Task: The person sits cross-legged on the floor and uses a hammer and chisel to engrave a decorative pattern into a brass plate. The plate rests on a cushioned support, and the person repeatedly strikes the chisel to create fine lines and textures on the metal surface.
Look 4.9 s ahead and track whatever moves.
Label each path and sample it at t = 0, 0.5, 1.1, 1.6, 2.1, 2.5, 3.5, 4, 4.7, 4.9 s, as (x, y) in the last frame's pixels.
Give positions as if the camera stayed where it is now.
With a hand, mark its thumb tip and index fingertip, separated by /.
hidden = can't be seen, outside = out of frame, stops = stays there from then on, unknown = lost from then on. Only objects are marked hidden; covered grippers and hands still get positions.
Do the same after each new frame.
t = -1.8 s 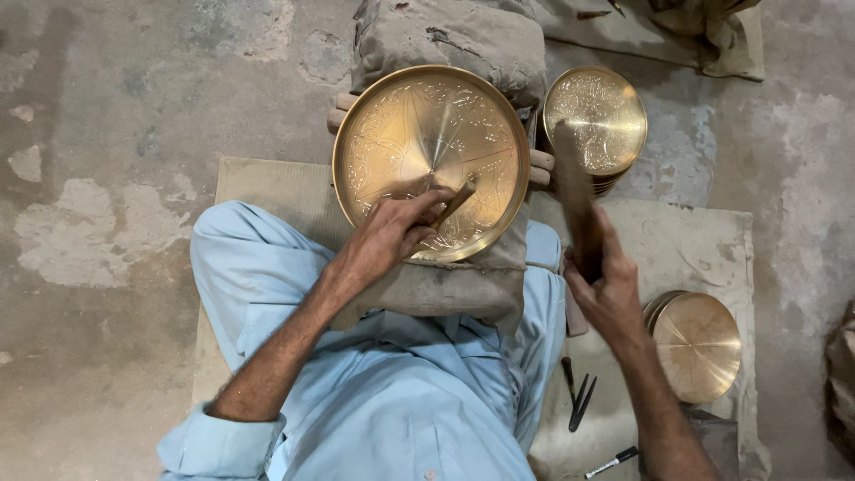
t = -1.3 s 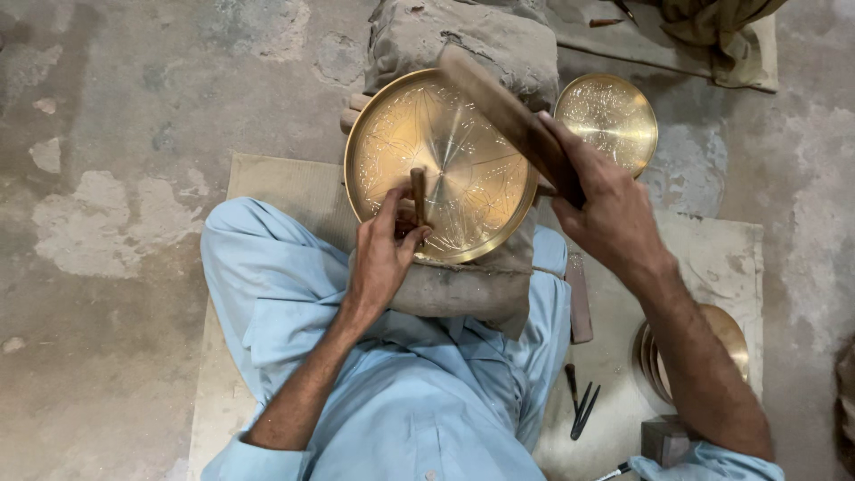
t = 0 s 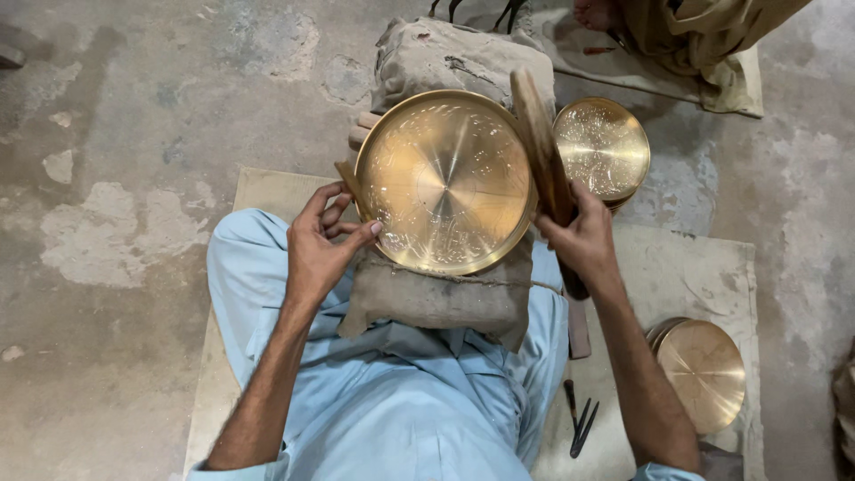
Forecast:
long wooden mallet stick: (550, 180) (548, 189) (528, 187) (532, 189) (521, 170) (518, 171) (499, 167) (547, 186) (550, 194) (550, 213)
small engraving chisel: (355, 195) (405, 202) (427, 208) (412, 203) (384, 209) (379, 217) (388, 215) (401, 207) (419, 208) (431, 211)
left hand: (376, 225)/(353, 187) (409, 234)/(400, 193) (418, 235)/(430, 193) (410, 228)/(410, 187) (401, 233)/(379, 201) (403, 235)/(368, 207) (408, 235)/(381, 208) (410, 234)/(389, 199) (418, 238)/(413, 196) (424, 240)/(427, 193)
right hand: (538, 218)/(552, 187) (545, 248)/(570, 199) (546, 239)/(554, 177) (546, 214)/(534, 160) (525, 176)/(478, 146) (507, 173)/(464, 138) (518, 180)/(476, 140) (562, 200)/(513, 159) (559, 203)/(523, 166) (564, 233)/(531, 185)

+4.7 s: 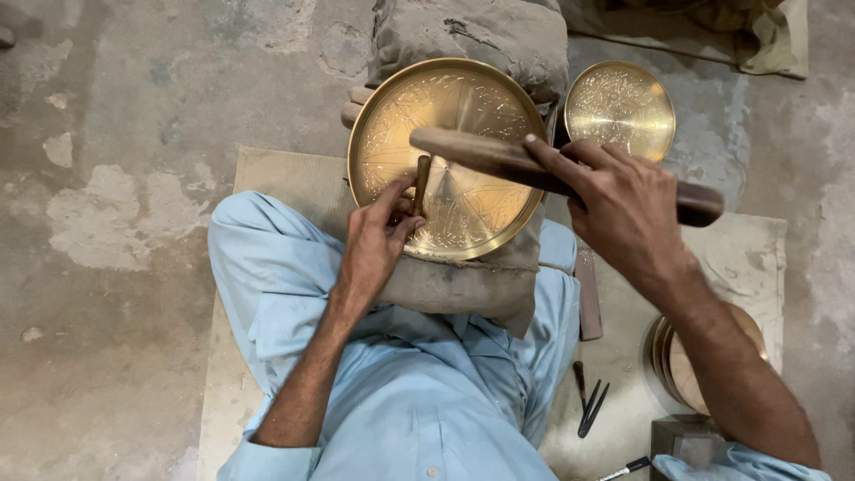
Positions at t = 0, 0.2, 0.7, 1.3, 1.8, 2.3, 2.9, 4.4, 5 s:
long wooden mallet stick: (561, 172) (561, 192) (561, 198) (502, 131) (496, 137) (491, 122) (637, 237) (591, 315) (595, 312)
small engraving chisel: (421, 188) (433, 192) (397, 191) (397, 195) (396, 192) (400, 194) (254, 234) (301, 197) (292, 197)
left hand: (421, 220)/(415, 176) (427, 222)/(429, 173) (412, 216)/(386, 176) (414, 220)/(385, 180) (413, 216)/(384, 178) (418, 217)/(388, 179) (289, 242)/(246, 222) (330, 216)/(295, 183) (322, 217)/(288, 186)
right hand: (571, 182)/(532, 142) (576, 214)/(541, 162) (573, 212)/(534, 170) (534, 168)/(499, 98) (532, 170)/(493, 109) (531, 164)/(498, 91) (572, 267)/(599, 247) (537, 309)/(555, 310) (541, 307)/(558, 308)

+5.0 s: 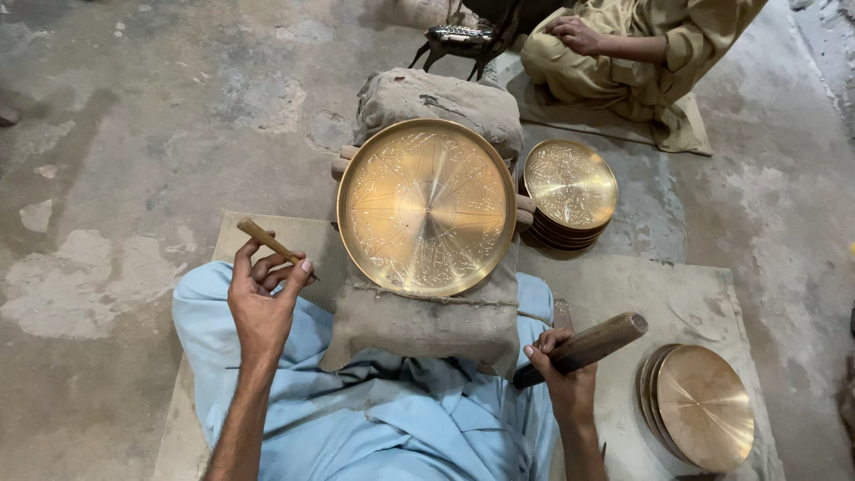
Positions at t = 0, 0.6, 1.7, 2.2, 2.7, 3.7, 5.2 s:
long wooden mallet stick: (583, 349) (573, 317) (470, 176) (486, 160) (491, 164) (496, 173) (490, 160)
small engraving chisel: (274, 246) (355, 214) (372, 209) (378, 210) (384, 209) (390, 213) (384, 219)
left hand: (304, 265)/(270, 236) (375, 236)/(344, 196) (388, 231)/(366, 197) (389, 230)/(371, 198) (396, 234)/(375, 196) (397, 239)/(382, 200) (391, 243)/(378, 209)
right hand: (528, 351)/(546, 349) (524, 342)/(532, 342) (496, 207)/(465, 148) (499, 175)/(466, 125) (510, 181)/(480, 127) (523, 203)/(489, 138) (530, 196)/(496, 142)

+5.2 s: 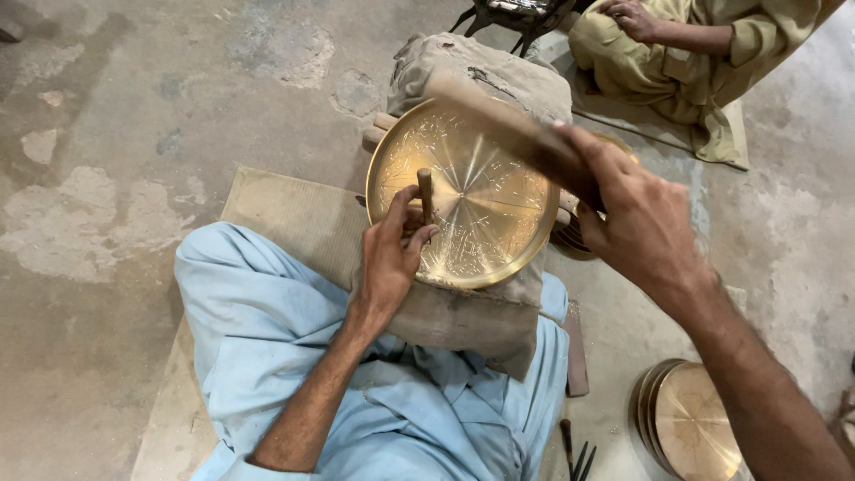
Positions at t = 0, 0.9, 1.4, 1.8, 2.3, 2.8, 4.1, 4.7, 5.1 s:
long wooden mallet stick: (554, 154) (595, 192) (540, 136) (578, 164) (563, 161) (562, 160) (549, 154) (569, 179) (568, 182)
right hand: (589, 198)/(567, 135) (599, 203)/(555, 155) (578, 175)/(545, 111) (596, 185)/(554, 127) (592, 186)/(555, 126) (594, 191)/(564, 127) (586, 192)/(561, 130) (593, 216)/(572, 154) (575, 209)/(545, 154)

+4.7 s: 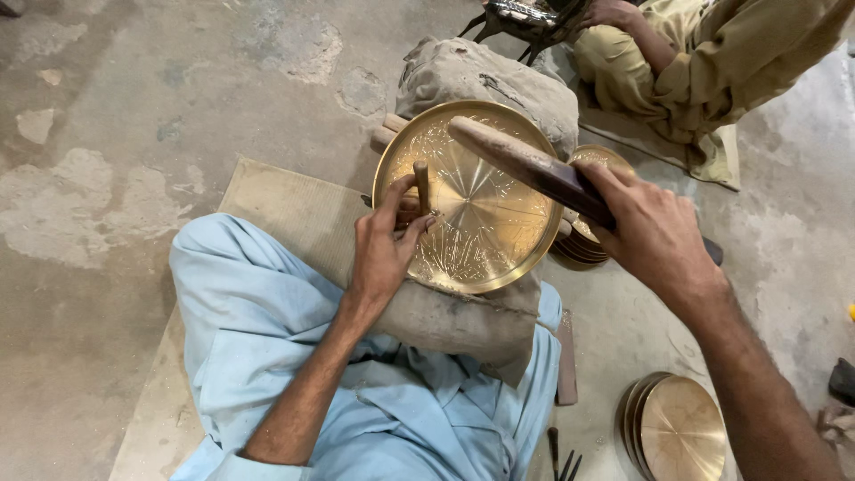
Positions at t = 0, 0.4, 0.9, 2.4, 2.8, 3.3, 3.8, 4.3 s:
long wooden mallet stick: (574, 187) (574, 190) (570, 166) (578, 189) (567, 185) (574, 176) (584, 190) (580, 160)
small engraving chisel: (423, 191) (426, 191) (422, 193) (427, 197) (437, 190) (458, 200) (464, 205) (445, 191)
left hand: (428, 218)/(418, 175) (429, 218)/(421, 174) (429, 218)/(412, 181) (438, 226)/(424, 190) (436, 218)/(435, 171) (442, 223)/(461, 180) (444, 229)/(464, 187) (440, 222)/(448, 181)
right hand: (596, 225)/(579, 162) (578, 217)/(553, 161) (569, 180)/(541, 121) (579, 208)/(552, 142) (590, 231)/(585, 163) (591, 243)/(597, 176) (588, 255)/(598, 191) (594, 236)/(593, 168)

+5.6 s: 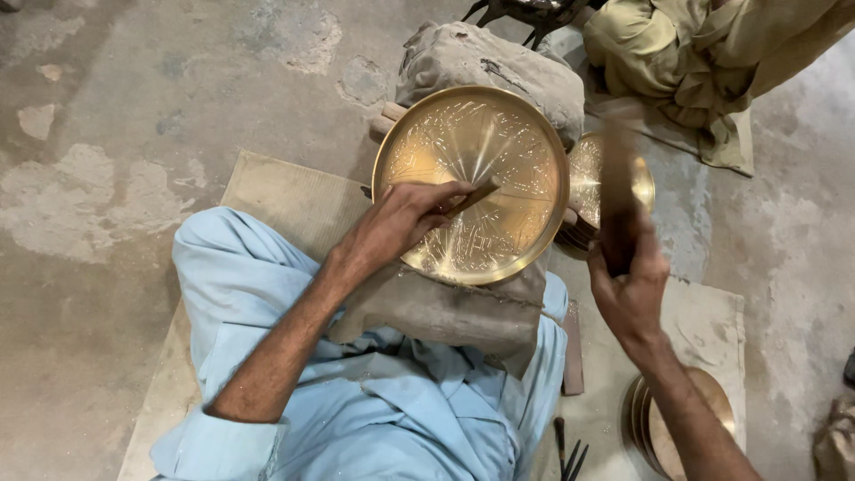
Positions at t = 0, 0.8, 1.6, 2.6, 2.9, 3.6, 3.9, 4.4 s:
long wooden mallet stick: (619, 203) (588, 193) (591, 162) (597, 192) (599, 173) (583, 215) (589, 220) (571, 157)
small engraving chisel: (470, 199) (442, 182) (458, 192) (437, 183) (438, 182) (465, 195) (454, 191) (422, 188)
left hand: (448, 223)/(471, 181) (443, 214)/(442, 168) (444, 217)/(457, 174) (435, 213)/(429, 171) (440, 214)/(431, 171) (446, 222)/(461, 178) (440, 218)/(449, 175) (433, 214)/(417, 175)
right hand: (595, 251)/(615, 196) (597, 223)/(593, 169) (607, 219)/(610, 158) (604, 206)/(571, 154) (605, 192)/(584, 135) (598, 241)/(600, 180) (599, 249)/(586, 191) (594, 195)/(585, 131)

